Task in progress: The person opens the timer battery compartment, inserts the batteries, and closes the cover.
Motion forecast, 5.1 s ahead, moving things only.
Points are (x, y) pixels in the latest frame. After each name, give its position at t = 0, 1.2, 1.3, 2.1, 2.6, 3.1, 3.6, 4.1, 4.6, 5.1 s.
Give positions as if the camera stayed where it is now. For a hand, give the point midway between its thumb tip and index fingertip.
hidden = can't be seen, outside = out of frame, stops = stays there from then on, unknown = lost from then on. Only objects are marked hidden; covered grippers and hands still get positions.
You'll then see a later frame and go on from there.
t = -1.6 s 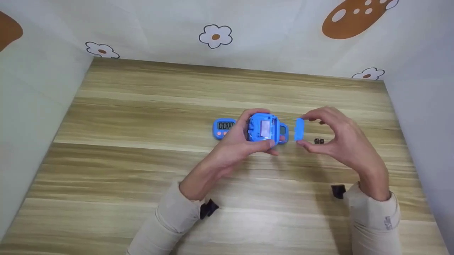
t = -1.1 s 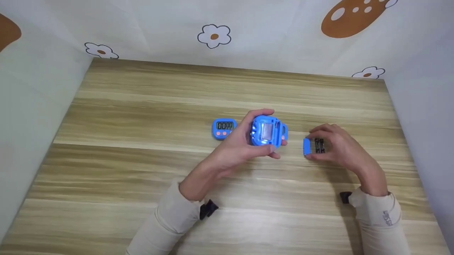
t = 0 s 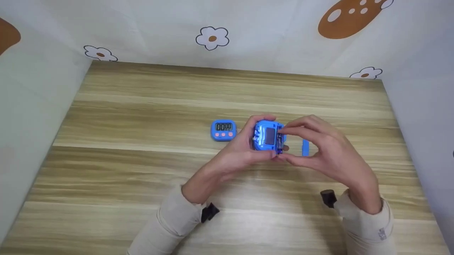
blue battery cover: (306, 147) (306, 147) (306, 147) (305, 147) (299, 134) (280, 140) (274, 137) stops
small black battery: (280, 140) (276, 136) (274, 136) (271, 135) (272, 136) (273, 134) hidden hidden hidden hidden
right hand: (281, 148) (276, 139) (276, 139) (303, 150) (297, 139) (277, 144) stops

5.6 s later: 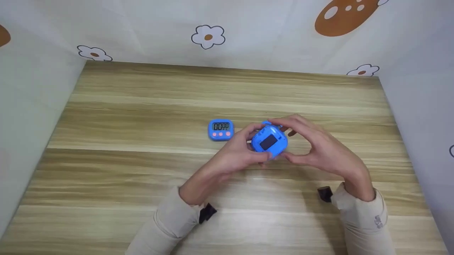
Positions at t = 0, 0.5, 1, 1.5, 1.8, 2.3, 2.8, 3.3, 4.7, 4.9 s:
blue digital timer: (270, 141) (269, 144) (268, 136) (260, 134) (250, 129) (250, 130) (248, 130) (248, 130) hidden hidden
blue digital timer: (273, 133) (273, 133) (273, 133) (273, 133) (273, 133) (264, 130) (270, 126) (263, 132) (262, 125) (263, 128)
blue battery cover: hidden hidden hidden hidden hidden hidden hidden (286, 121) (273, 115) (272, 120)
left hand: (269, 143) (265, 146) (266, 141) (257, 137) (246, 132) (246, 133) (255, 108) (274, 123) (272, 116) (271, 122)
right hand: (274, 142) (274, 149) (270, 142) (267, 138) (255, 133) (254, 134) (272, 128) (282, 126) (276, 116) (277, 122)

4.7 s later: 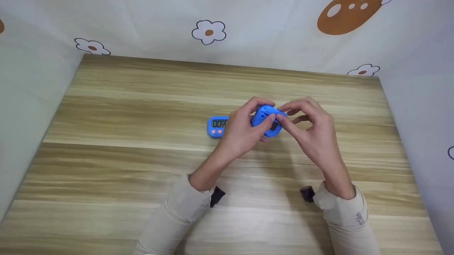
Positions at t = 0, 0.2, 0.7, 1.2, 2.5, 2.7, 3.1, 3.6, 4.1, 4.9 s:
blue digital timer: (268, 121) (267, 125) (266, 121) (266, 119) (269, 123) (269, 122) (269, 124) (274, 128) stops
blue battery cover: (274, 113) (273, 118) (276, 121) (281, 117) (293, 146) stops
small black battery: hidden hidden hidden hidden (317, 144) (318, 144) (311, 135) (286, 129) (285, 127) (283, 124)
left hand: (272, 114) (272, 120) (267, 121) (267, 122) (273, 124) (273, 124) stops
right hand: (276, 114) (277, 120) (277, 125) (283, 122) (313, 147) (315, 147) (307, 138) (284, 134) (287, 130) (285, 126)

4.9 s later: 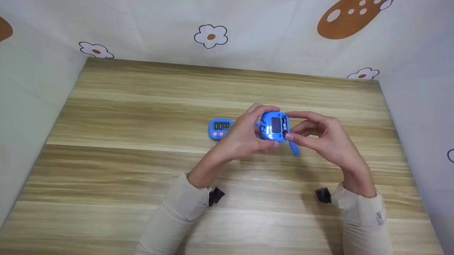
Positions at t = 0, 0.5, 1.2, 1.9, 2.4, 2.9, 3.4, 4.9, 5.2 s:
blue battery cover: (294, 149) (294, 149) (294, 149) (293, 147) (295, 132) (289, 128) stops
right hand: (286, 129) (284, 126) (290, 149) (290, 149) (294, 136) (288, 132) (288, 130) (291, 129) (291, 132)

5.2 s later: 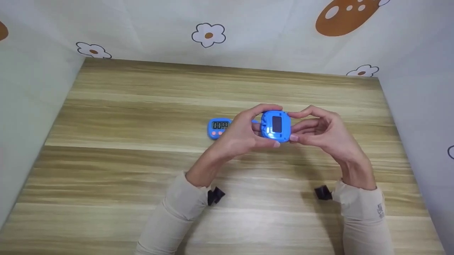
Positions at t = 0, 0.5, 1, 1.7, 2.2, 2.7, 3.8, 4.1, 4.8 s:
left hand: (279, 129) (278, 129) (275, 130) (275, 133) (274, 135) (276, 135) (271, 128) stops
right hand: (290, 131) (288, 128) (286, 131) (287, 130) (281, 133) (279, 136) (285, 128) (282, 131) (280, 133)

